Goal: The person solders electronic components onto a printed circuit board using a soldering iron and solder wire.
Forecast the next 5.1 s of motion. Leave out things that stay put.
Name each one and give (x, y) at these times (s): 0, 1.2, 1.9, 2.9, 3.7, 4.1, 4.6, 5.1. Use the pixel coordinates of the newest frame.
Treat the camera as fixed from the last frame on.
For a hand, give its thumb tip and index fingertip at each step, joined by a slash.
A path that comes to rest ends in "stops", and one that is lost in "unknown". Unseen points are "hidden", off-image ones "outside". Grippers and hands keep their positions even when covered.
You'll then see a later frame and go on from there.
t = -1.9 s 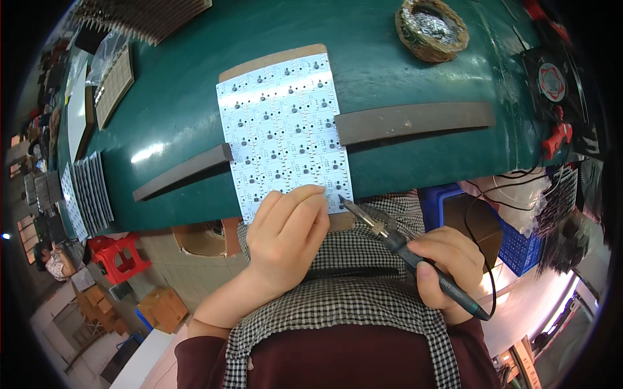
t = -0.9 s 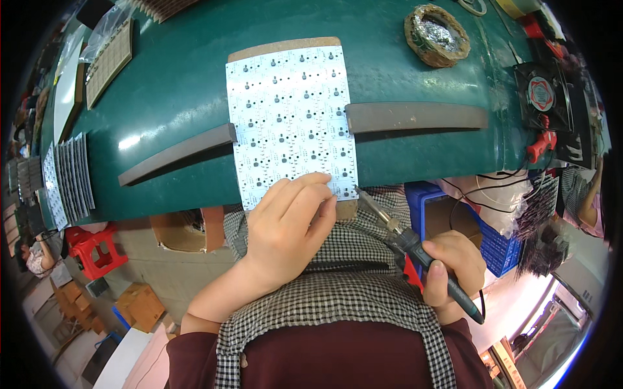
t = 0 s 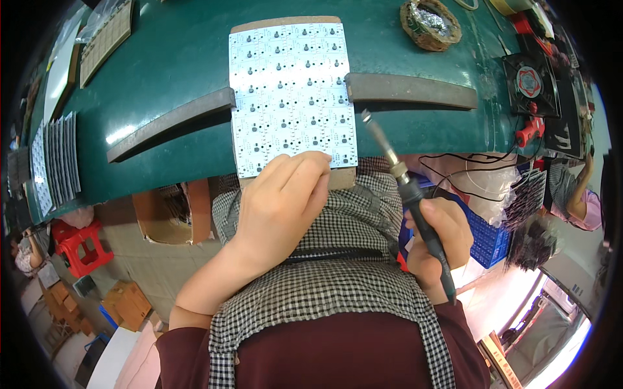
soldering iron with dark handle: (412, 196) (395, 225) (399, 227) (458, 173) (397, 81) (373, 74) (364, 73) (367, 80)
left hand: (321, 176)/(324, 165) (325, 171)/(328, 162) (325, 177)/(327, 167) (321, 183)/(323, 176) (282, 46)/(277, 42) (290, 49)/(285, 43) stops
right hand: (406, 277)/(419, 195) (404, 242)/(406, 223) (411, 245)/(414, 227) (453, 199)/(467, 173) (412, 101)/(415, 73) (393, 85)/(387, 62) (379, 86)/(373, 61) (382, 96)/(378, 71)

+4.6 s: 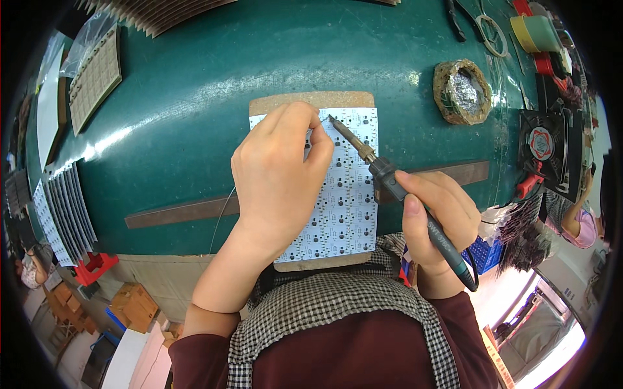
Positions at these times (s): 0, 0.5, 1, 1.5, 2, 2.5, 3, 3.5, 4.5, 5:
soldering iron with dark handle: (391, 181) (393, 191) (391, 203) (387, 204) (393, 218) (385, 207) (391, 215) (386, 204) (489, 199) (403, 233)
thin solder wire: (320, 122) (321, 128) (322, 143) (327, 142) (325, 162) (324, 159) (324, 161) (326, 139) (319, 176) (326, 163)
left hand: (314, 131)/(310, 132) (313, 132)/(311, 124) (313, 157)/(311, 153) (318, 148)/(318, 143) (319, 172)/(316, 167) (317, 170)/(314, 165) (316, 169)/(313, 163) (316, 149)/(316, 146) (311, 180)/(308, 178) (318, 174)/(318, 169)
right hand: (402, 193)/(403, 172) (404, 207)/(405, 185) (403, 219)/(406, 198) (397, 220)/(397, 200) (404, 233)/(405, 215) (394, 222)/(396, 204) (401, 234)/(405, 215) (394, 219)/(397, 200) (450, 208)/(480, 194) (401, 263)/(417, 234)

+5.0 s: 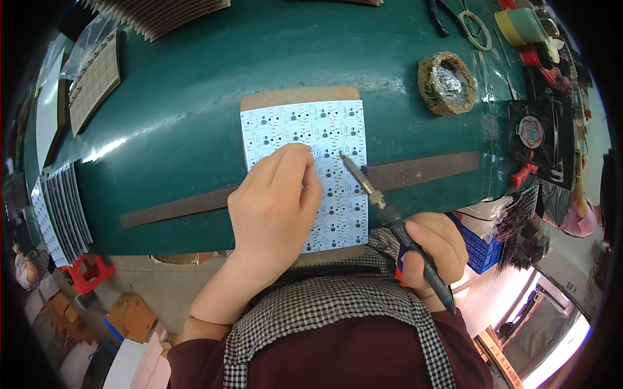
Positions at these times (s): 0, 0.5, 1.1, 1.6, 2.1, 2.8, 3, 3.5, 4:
soldering iron with dark handle: (393, 222) (374, 212) (374, 210) (378, 218) (375, 215) (378, 220) (374, 216) (380, 234) (374, 228)
thin solder wire: (313, 158) (312, 156) (312, 155) (316, 160) (315, 159) (313, 170) (313, 168) (315, 179) (317, 175)
left hand: (307, 169)/(306, 163) (302, 167)/(304, 158) (306, 167)/(305, 161) (304, 166)/(307, 160) (306, 171)/(304, 163) (305, 184)/(306, 177) (304, 177)/(307, 171) (308, 189)/(306, 181) (307, 182)/(310, 176)
right hand: (393, 253)/(408, 222) (381, 228)/(387, 210) (382, 227)/(389, 208) (386, 233)/(391, 215) (382, 233)/(387, 213) (384, 236)/(391, 215) (382, 234)/(389, 213) (392, 244)/(394, 228) (384, 240)/(384, 227)

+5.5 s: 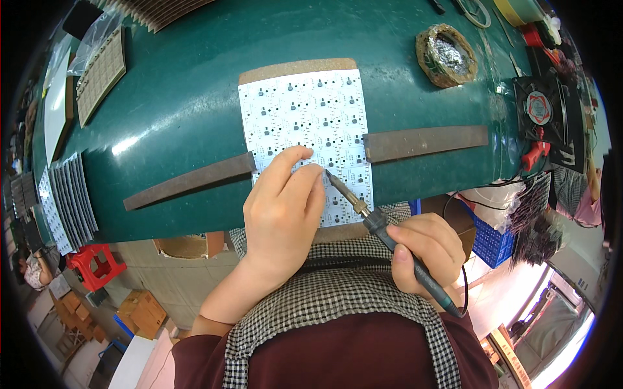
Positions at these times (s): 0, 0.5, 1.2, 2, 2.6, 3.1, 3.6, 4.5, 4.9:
soldering iron with dark handle: (382, 229) (385, 234) (390, 233) (413, 234) (381, 237) (382, 244) (388, 250) (380, 252) (385, 259)
thin solder wire: (322, 171) (321, 184) (325, 184) (323, 184) (321, 184) (325, 188) (322, 201) (324, 198) (324, 204)
left hand: (308, 177)/(312, 169) (314, 191)/(315, 186) (313, 187)/(316, 184) (319, 201)/(318, 197) (315, 191)/(313, 192) (314, 197)/(316, 190) (315, 209)/(315, 205) (318, 203)/(317, 200) (316, 209)/(313, 207)
right hand: (393, 242)/(393, 226) (396, 248)/(398, 232) (401, 249)/(405, 233) (422, 252)/(427, 233) (391, 250)/(390, 234) (394, 258)/(393, 242) (395, 264)/(395, 250) (391, 265)/(391, 252) (396, 272)/(393, 258)

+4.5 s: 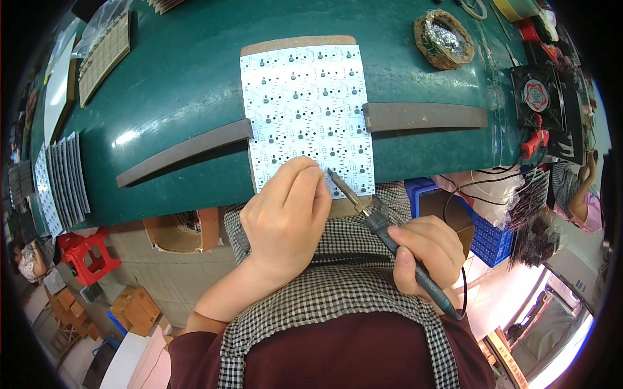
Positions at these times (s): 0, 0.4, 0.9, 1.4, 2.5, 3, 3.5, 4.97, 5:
soldering iron with dark handle: (383, 229) (388, 236) (381, 230) (384, 235) (384, 246) (386, 251) (389, 247) (385, 251) (383, 251)
thin solder wire: (323, 173) (323, 179) (323, 175) (323, 179) (327, 192) (324, 197) (272, 195) (230, 179) (229, 179)
left hand: (317, 179)/(316, 174) (314, 186)/(311, 182) (315, 182)/(314, 175) (313, 183)/(314, 179) (319, 200)/(320, 194) (316, 206)/(317, 200) (265, 199)/(261, 194) (222, 185)/(221, 179) (221, 185)/(221, 179)
right hand: (395, 243)/(394, 228) (400, 251)/(397, 234) (393, 246)/(393, 230) (396, 250)/(396, 233) (397, 259)/(393, 244) (398, 266)/(396, 250) (404, 264)/(399, 247) (398, 273)/(393, 252) (397, 271)/(391, 250)

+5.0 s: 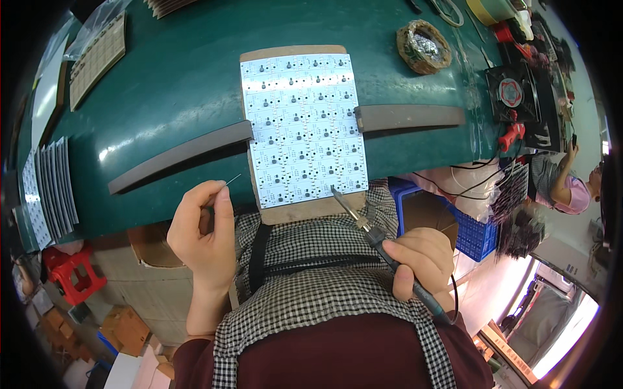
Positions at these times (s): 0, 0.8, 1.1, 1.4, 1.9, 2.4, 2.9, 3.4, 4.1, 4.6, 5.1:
soldering iron with dark handle: (381, 242) (379, 240) (400, 228) (389, 147) (351, 108) (342, 108) (343, 115) (356, 123) (346, 127) (349, 135) (354, 136)
thin solder wire: (227, 183) (167, 147) (121, 127) (263, 65) (275, 74) (278, 74) (282, 79) (276, 81) (281, 90) (284, 96) (281, 98)
left hand: (218, 189)/(218, 183) (161, 155)/(157, 148) (119, 133)/(113, 124) (256, 74)/(250, 69) (270, 83)/(266, 82) (271, 83)/(269, 82) (273, 83)/(271, 80) (270, 90)/(268, 82) (271, 97)/(273, 88) (278, 104)/(275, 98) (274, 105)/(273, 99)
right hand: (395, 261)/(388, 241) (393, 256)/(387, 239) (405, 260)/(408, 233) (398, 180)/(406, 139) (366, 123)/(364, 99) (357, 120)/(352, 99) (358, 130)/(353, 106) (375, 137)/(369, 117) (362, 140)/(356, 119) (366, 149)/(359, 128) (370, 153)/(366, 131)

